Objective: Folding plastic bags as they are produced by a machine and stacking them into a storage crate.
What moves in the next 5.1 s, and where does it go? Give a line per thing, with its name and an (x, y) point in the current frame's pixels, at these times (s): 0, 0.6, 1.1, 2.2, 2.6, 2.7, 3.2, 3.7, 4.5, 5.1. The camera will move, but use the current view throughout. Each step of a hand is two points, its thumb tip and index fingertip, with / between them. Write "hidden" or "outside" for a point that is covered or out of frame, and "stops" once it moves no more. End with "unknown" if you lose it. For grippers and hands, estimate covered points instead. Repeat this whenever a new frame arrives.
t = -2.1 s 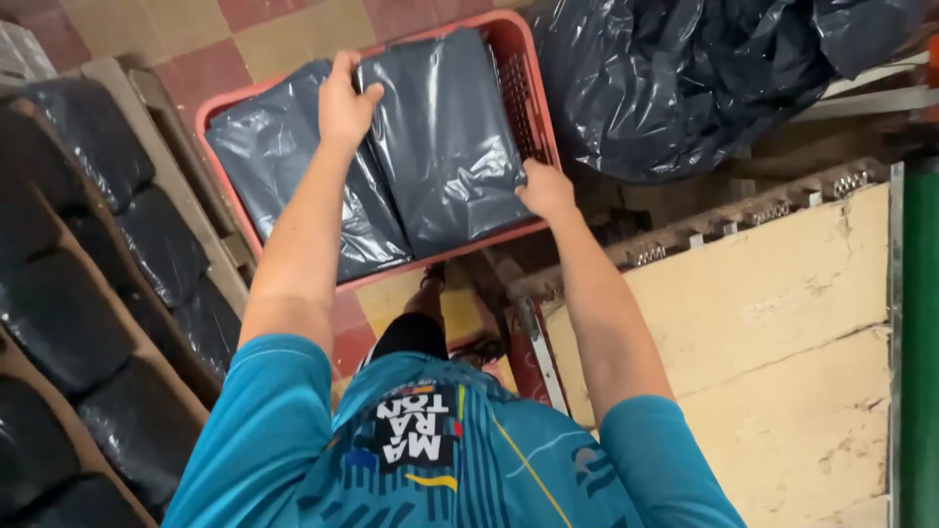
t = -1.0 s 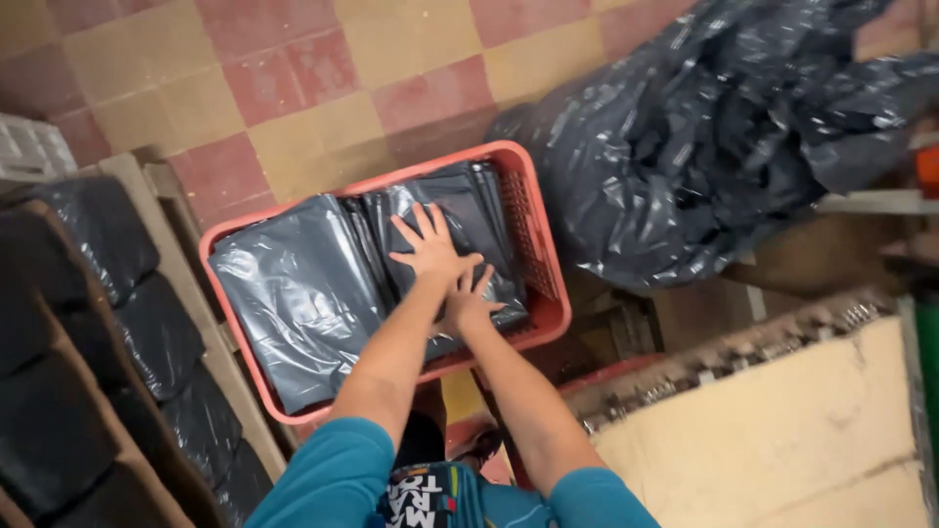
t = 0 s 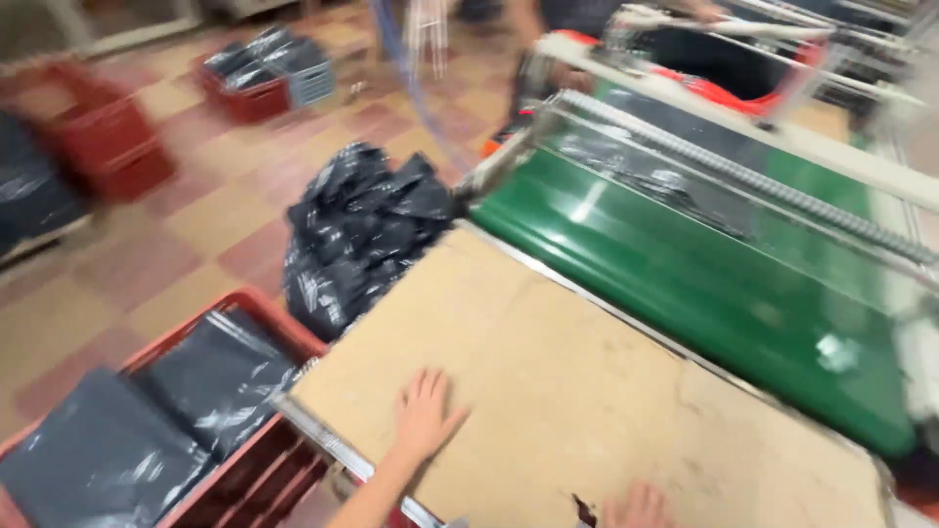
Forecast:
black plastic bag bundle: (668, 154) (668, 154) (668, 154) (668, 154) (668, 154) (668, 154) (668, 154) (668, 154) (610, 247) (576, 380)
left hand: (463, 413)/(444, 378) (473, 421)/(462, 387) (469, 420)/(462, 388) (465, 422)/(459, 392) (463, 421)/(457, 391) (462, 420)/(457, 392) (459, 421)/(456, 392) (527, 377)/(522, 375) (565, 277)/(566, 284) (422, 404)/(419, 407)
right hand: (609, 500)/(646, 480) (617, 497)/(645, 481) (613, 495)/(646, 482) (610, 479)/(657, 465) (608, 478)/(655, 463) (608, 478)/(655, 463) (607, 478)/(655, 463) (608, 480)/(656, 464) (611, 484)/(657, 468) outside

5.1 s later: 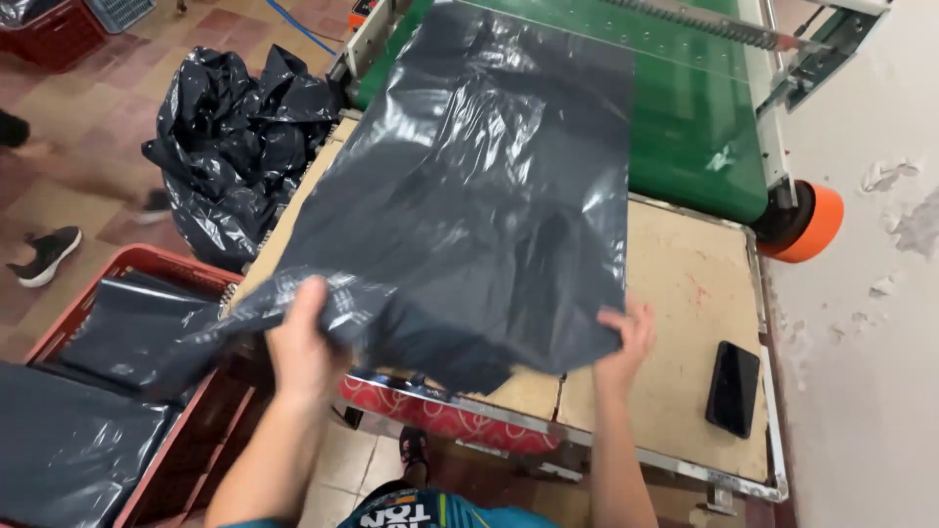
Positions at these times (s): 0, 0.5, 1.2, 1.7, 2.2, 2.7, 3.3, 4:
black plastic bag bundle: (469, 213) (432, 281) (455, 169) (441, 188) (453, 213) (457, 192) (484, 170) (487, 169)
left hand: (319, 265)/(324, 274) (303, 169)/(291, 205) (306, 251)/(291, 266) (292, 254)/(283, 271) (306, 291)/(298, 305) (290, 318)/(270, 317) (485, 235)/(481, 204) (429, 179)/(444, 184)
right hand: (601, 324)/(610, 312) (635, 447)/(641, 436) (598, 363)/(603, 370) (613, 350)/(625, 352) (598, 371)/(628, 358) (612, 404)/(616, 417) (575, 205)/(595, 196) (617, 212)/(624, 205)

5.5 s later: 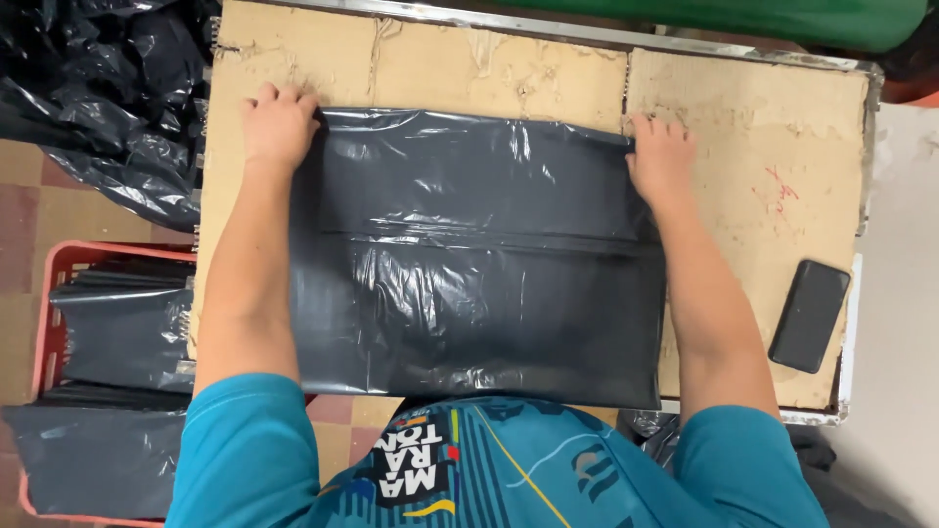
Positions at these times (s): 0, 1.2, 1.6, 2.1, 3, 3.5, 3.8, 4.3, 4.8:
black plastic bag bundle: (477, 257) (454, 245) (456, 252) (462, 243) (468, 286) (559, 267) (552, 273) (552, 280) (540, 274)
left hand: (316, 122)/(310, 104) (346, 319)/(335, 293) (388, 303)/(366, 254) (453, 236)/(440, 181) (384, 385)/(380, 378) (454, 244)/(460, 258) (451, 257)/(447, 257) (493, 247)/(470, 241) (554, 197)/(546, 173)
right hand: (630, 156)/(633, 123) (573, 313)/(580, 288) (515, 288)/(549, 243) (488, 216)/(515, 172) (409, 371)/(404, 341) (556, 351)/(534, 331) (530, 354)/(526, 348) (588, 334)/(586, 332) (604, 292)/(619, 289)

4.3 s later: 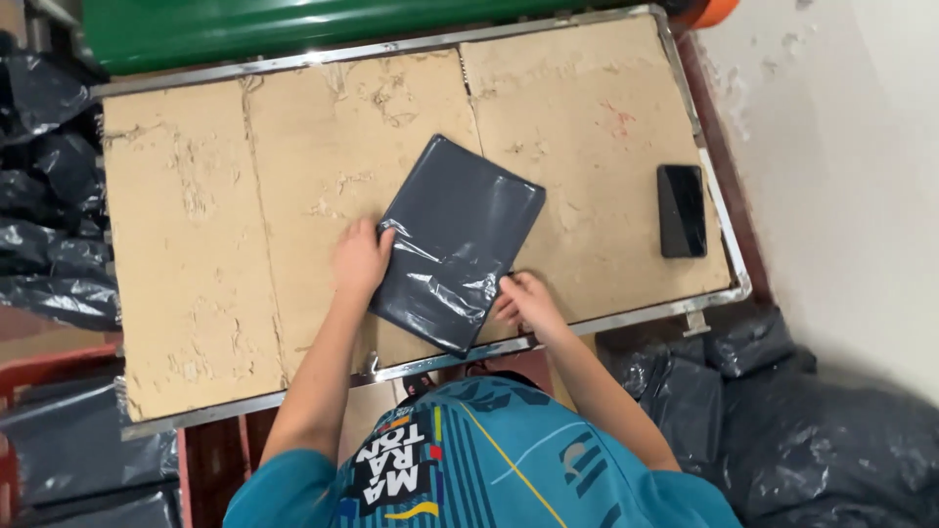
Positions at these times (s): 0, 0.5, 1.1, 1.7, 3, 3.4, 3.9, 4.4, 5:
black plastic bag bundle: (458, 243) (450, 244) (113, 374) outside (76, 445) (92, 446) stops
left hand: (393, 228)/(374, 231) (431, 169)/(419, 153) outside outside (29, 417)/(17, 456) (10, 452)/outside (236, 381)/(221, 363) (350, 365)/(337, 348) (318, 281)/(309, 270)
right hand: (500, 276)/(505, 281) (506, 240)/(521, 235) (256, 351)/(249, 327) (47, 409)/(41, 395) (100, 482)/(92, 448) (139, 366)/(132, 341) (475, 256)/(487, 225) (513, 256)/(522, 224) (471, 227)/(488, 195)

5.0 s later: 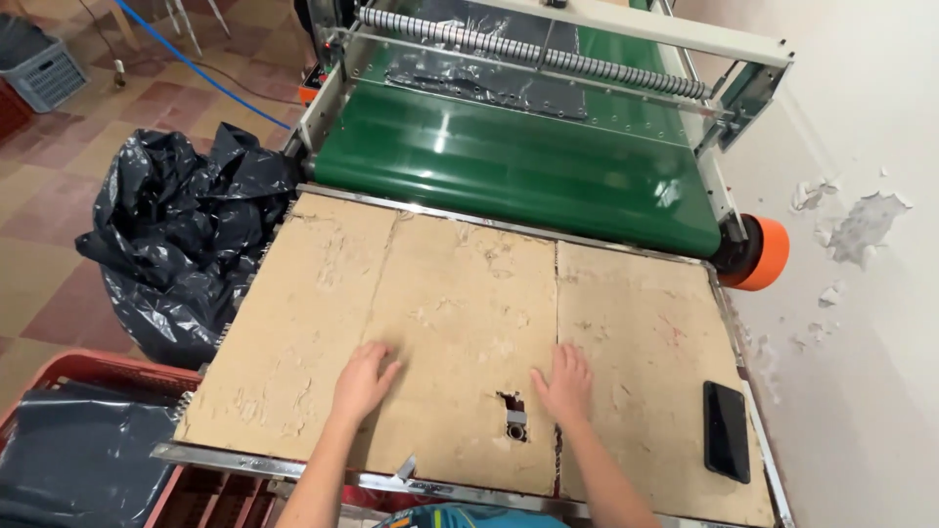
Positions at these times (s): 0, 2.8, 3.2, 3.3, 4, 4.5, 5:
black plastic bag bundle: (491, 62) (491, 62) (491, 62) (491, 62) (491, 62) (465, 193) (434, 273)
left hand: (397, 363)/(392, 352) (391, 355)/(385, 358) (391, 354)/(385, 358) (391, 355)/(385, 358) (438, 250)/(437, 256) (433, 224)/(433, 238) (362, 356)/(373, 354)

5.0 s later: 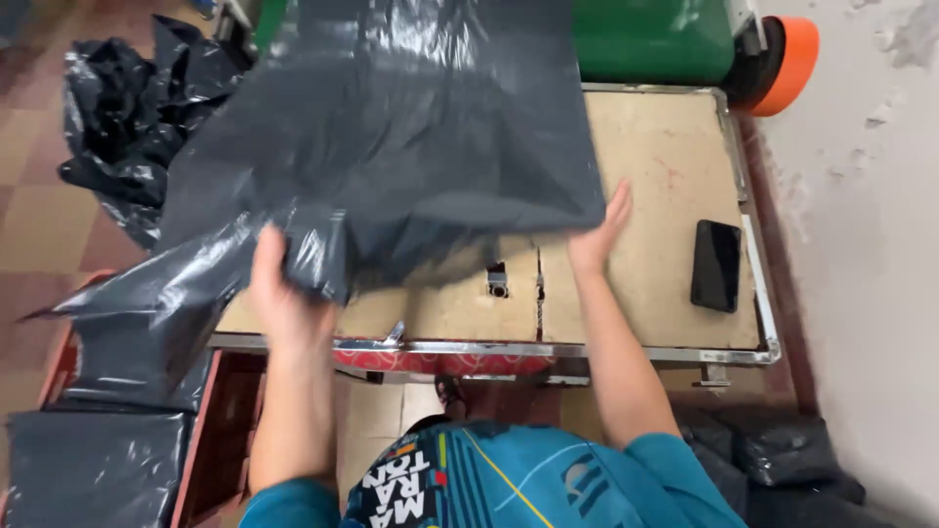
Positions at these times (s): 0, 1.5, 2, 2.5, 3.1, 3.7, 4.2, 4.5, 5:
black plastic bag bundle: (403, 147) (322, 193) (378, 176) (227, 119) (279, 22) outside outside (380, 38) outside
left hand: (271, 218)/(287, 217) (279, 285)/(274, 283) (280, 303)/(262, 310) (396, 208)/(390, 197) (413, 185)/(409, 162) (408, 147)/(404, 154) (247, 130)/(299, 148) (307, 177)/(294, 173) (326, 168)/(338, 157)
right hand: (571, 209)/(629, 179) (596, 273)/(604, 275) (593, 289)/(614, 286) (442, 256)/(445, 221) (542, 115)/(566, 111) (548, 95)/(554, 84) (589, 188)/(580, 184) (601, 193)/(584, 189) (540, 165)/(538, 138)

